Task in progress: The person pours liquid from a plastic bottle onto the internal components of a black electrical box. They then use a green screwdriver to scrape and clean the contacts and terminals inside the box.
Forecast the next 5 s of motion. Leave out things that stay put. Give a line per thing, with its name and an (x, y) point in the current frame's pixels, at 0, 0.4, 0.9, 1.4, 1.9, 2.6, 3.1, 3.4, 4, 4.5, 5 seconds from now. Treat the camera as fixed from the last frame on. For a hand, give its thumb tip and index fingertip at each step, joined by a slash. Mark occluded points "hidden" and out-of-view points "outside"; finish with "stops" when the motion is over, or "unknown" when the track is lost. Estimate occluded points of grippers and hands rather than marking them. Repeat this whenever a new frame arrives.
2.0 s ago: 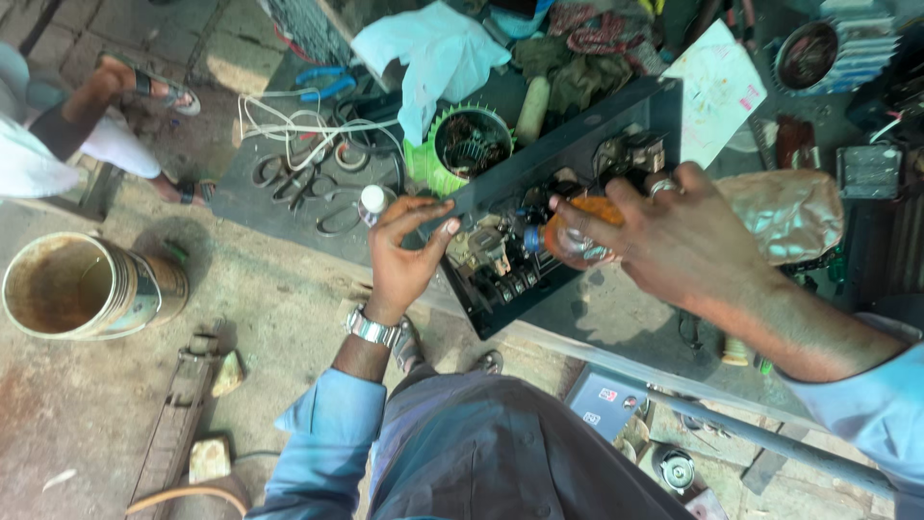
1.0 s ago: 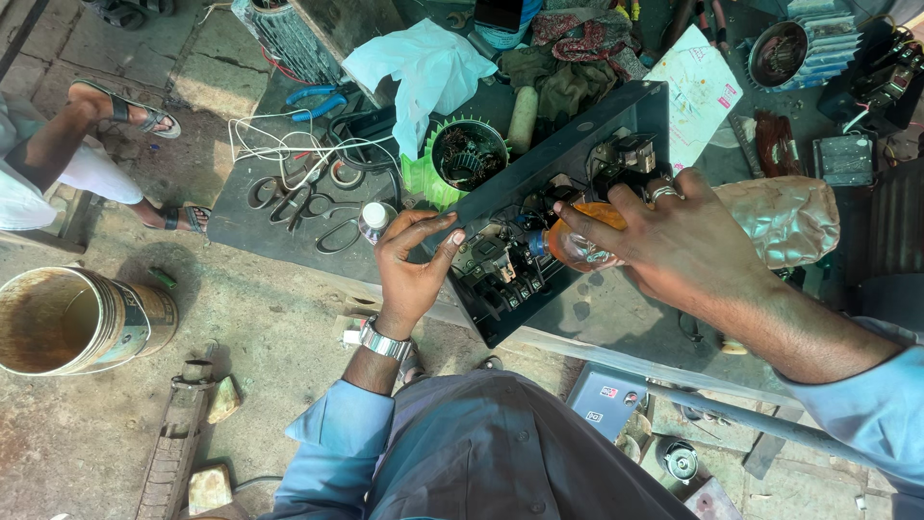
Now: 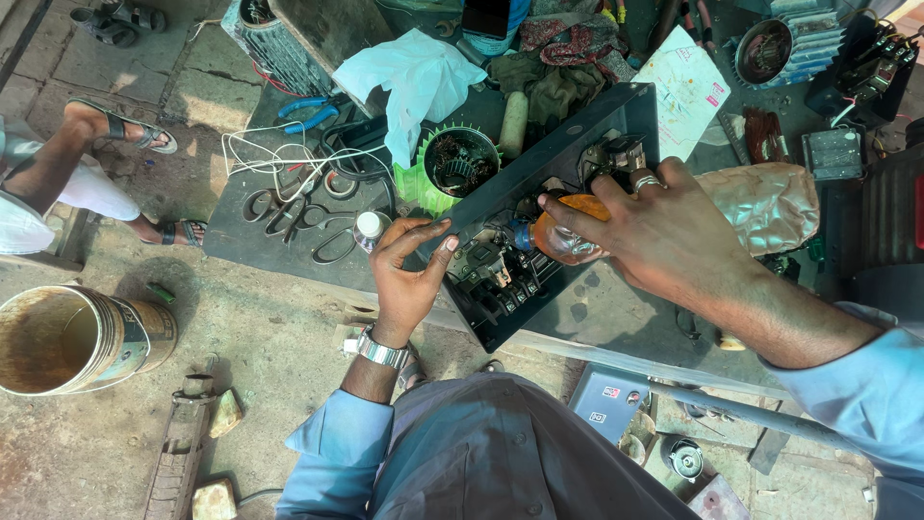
plastic bottle with blue cap: (671, 218) (670, 217) (665, 214) (661, 218) (662, 221) (661, 225) (666, 226) (664, 222) (640, 222) (642, 224) (658, 212)
right hand: (616, 233)/(551, 198) (617, 234)/(545, 194) (620, 232)/(545, 195) (616, 236)/(537, 203) (613, 235)/(533, 204) (617, 247)/(522, 220) (617, 245)/(527, 218) (616, 242)/(520, 216) (595, 247)/(504, 224) (599, 249)/(505, 223) (608, 232)/(524, 200)

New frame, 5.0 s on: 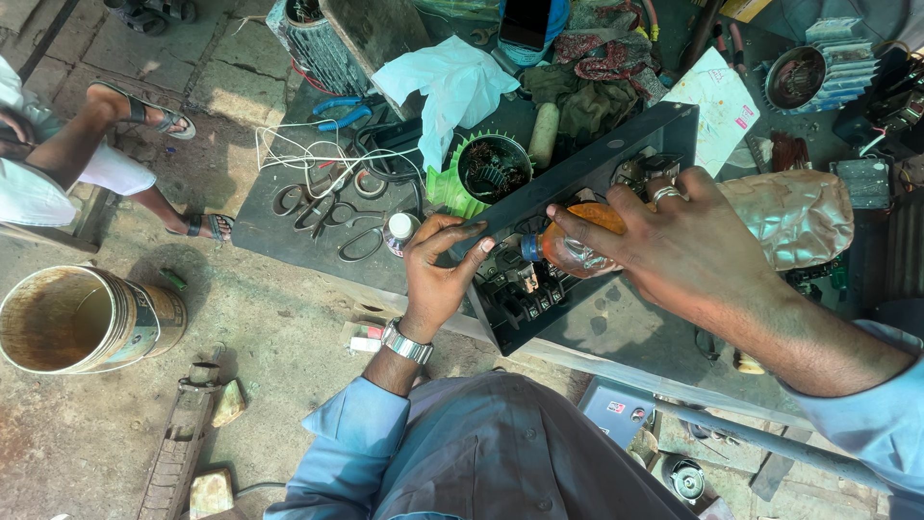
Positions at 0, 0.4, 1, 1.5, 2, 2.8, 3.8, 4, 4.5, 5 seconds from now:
plastic bottle with blue cap: (690, 231) (691, 231) (690, 224) (685, 210) (687, 210) (687, 208) (717, 261) (720, 264) (744, 286) (735, 294)
right hand: (637, 248)/(554, 211) (639, 249)/(556, 213) (628, 240)/(553, 205) (627, 225)/(551, 192) (627, 223)/(557, 192) (628, 218)/(553, 190) (650, 271)/(573, 242) (659, 272)/(573, 246) (687, 299)/(605, 267) (672, 299)/(599, 270)

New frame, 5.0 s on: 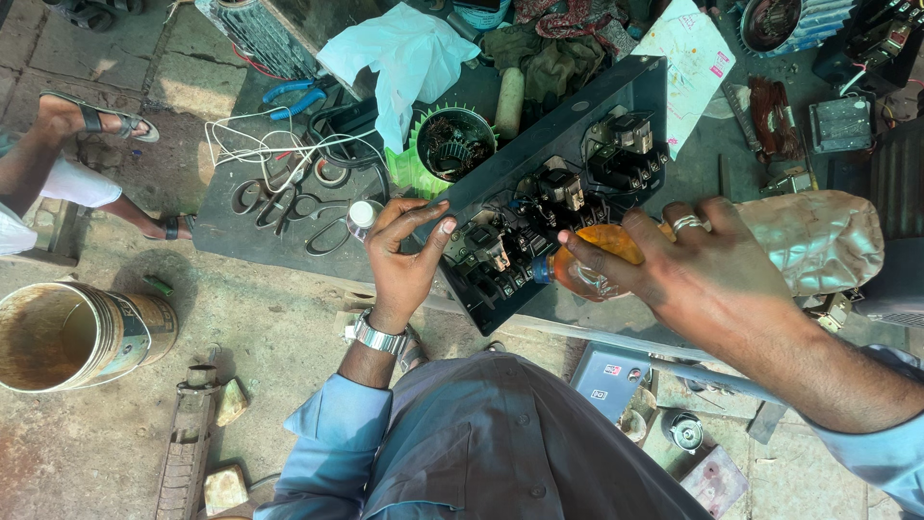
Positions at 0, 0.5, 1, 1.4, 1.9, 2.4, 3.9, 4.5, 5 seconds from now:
black electrical box: (550, 192) (550, 192) (550, 192) (553, 192) (552, 192) (552, 191) (540, 205) (565, 213) (568, 211)
plastic bottle with blue cap: (712, 254) (695, 254) (686, 247) (702, 241) (662, 243) (652, 226) (919, 265) (772, 125) (773, 133)
left hand: (455, 224)/(445, 206) (455, 224)/(446, 206) (456, 225)/(446, 206) (458, 224)/(447, 208) (459, 225)/(448, 209) (459, 224)/(448, 210) (430, 271)/(425, 235) (470, 281)/(453, 251) (472, 279)/(458, 237)
right hand: (650, 264)/(574, 241) (637, 272)/(556, 244) (637, 259)/(548, 236) (652, 255)/(571, 228) (605, 264)/(525, 245) (607, 255)/(519, 230) (790, 268)/outside (706, 134)/(806, 85) (785, 224)/(890, 200)

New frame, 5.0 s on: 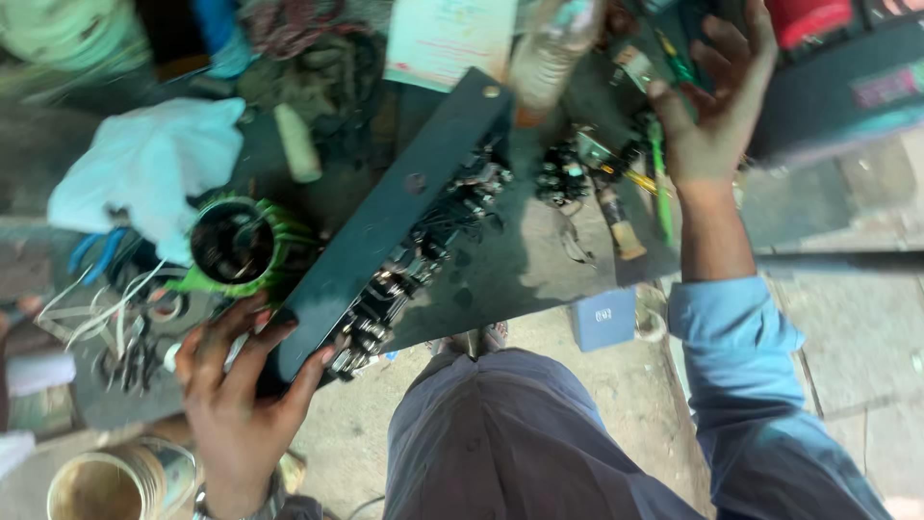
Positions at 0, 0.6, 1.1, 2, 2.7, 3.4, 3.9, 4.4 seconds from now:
black electrical box: (397, 231) (404, 226) (380, 233) (381, 300) (372, 308) (363, 307) (351, 295) (347, 280)
light green toothbrush-like tool: (660, 181) (661, 158) (638, 187) (514, 229) (511, 233) (494, 220) (511, 236) (491, 215)
left hand: (325, 355)/(285, 328) (351, 323)/(311, 284) (354, 270)/(314, 231) (510, 214)/(469, 125) (502, 193)/(465, 121) (480, 185)/(387, 125) (464, 166)/(376, 113) (463, 148)/(377, 104)
right hand: (656, 106)/(745, 33) (648, 216)/(671, 186) (651, 235)/(630, 191) (541, 252)/(517, 222) (537, 263)/(514, 236) (531, 280)/(503, 232) (524, 297)/(498, 225) (531, 255)/(497, 199)

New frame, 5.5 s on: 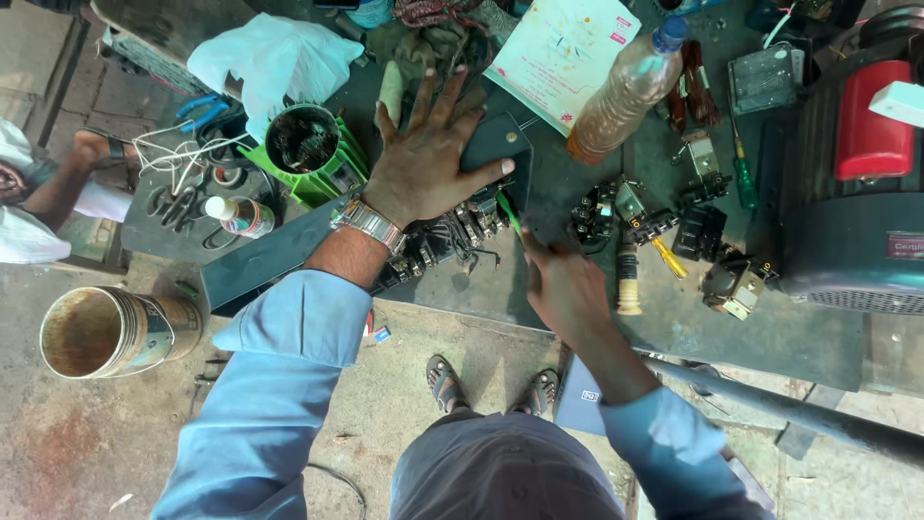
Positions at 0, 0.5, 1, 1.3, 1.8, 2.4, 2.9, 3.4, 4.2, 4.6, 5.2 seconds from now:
light green toothbrush-like tool: (514, 222) (513, 224) (538, 231) (546, 243) (510, 221) (506, 233) (505, 237) (498, 236) (472, 254) (499, 237) (497, 227)
right hand: (535, 264)/(523, 232) (535, 278)/(522, 239) (543, 257)/(541, 232) (556, 265)/(548, 240) (526, 252)/(517, 235) (516, 263)/(510, 241) (517, 273)/(510, 248) (513, 283)/(503, 238) (492, 285)/(486, 260) (525, 285)/(516, 259) (523, 292)/(509, 248)

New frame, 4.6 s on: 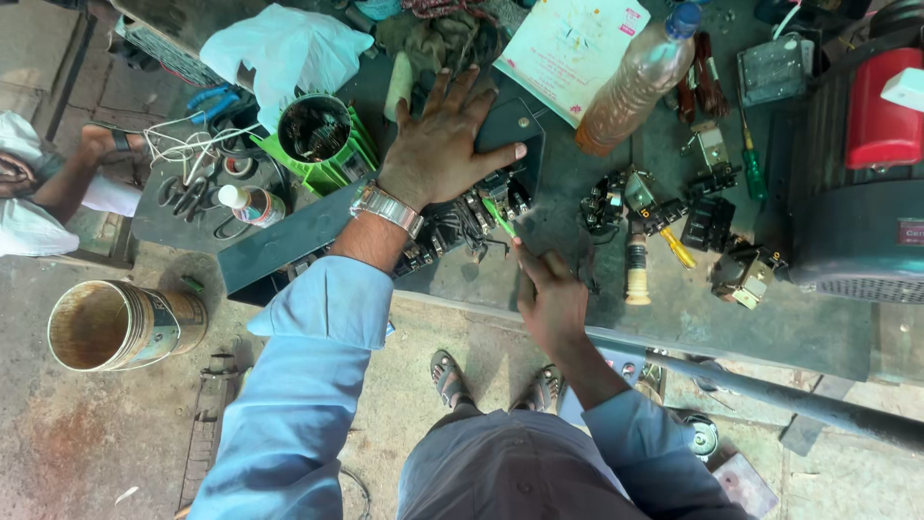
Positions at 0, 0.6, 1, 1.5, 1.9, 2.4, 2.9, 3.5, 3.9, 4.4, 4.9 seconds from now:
black electrical box: (384, 207) (392, 213) (395, 212) (397, 208) (401, 209) (403, 210) (402, 214) (399, 216) (394, 213) (392, 208) (392, 205)
light green toothbrush-like tool: (507, 228) (505, 219) (505, 220) (521, 245) (523, 240) (504, 237) (495, 229) (492, 232) (490, 227) (502, 244) (496, 269)
left hand: (519, 157)/(488, 93) (531, 164)/(500, 94) (533, 164)/(502, 92) (529, 156)/(498, 88) (535, 164)/(505, 93) (536, 162)/(508, 92) (536, 166)/(508, 96) (532, 168)/(505, 96) (527, 165)/(499, 94) (529, 154)/(500, 83) (529, 152)/(497, 84)
right hand: (533, 277)/(524, 250) (530, 283)/(516, 240) (533, 277)/(515, 236) (518, 260)/(512, 229) (528, 264)/(517, 230) (525, 271)/(518, 244) (518, 283)/(508, 241) (510, 288)/(503, 247) (510, 284)/(503, 253) (516, 267)/(505, 245) (508, 293)/(500, 267)

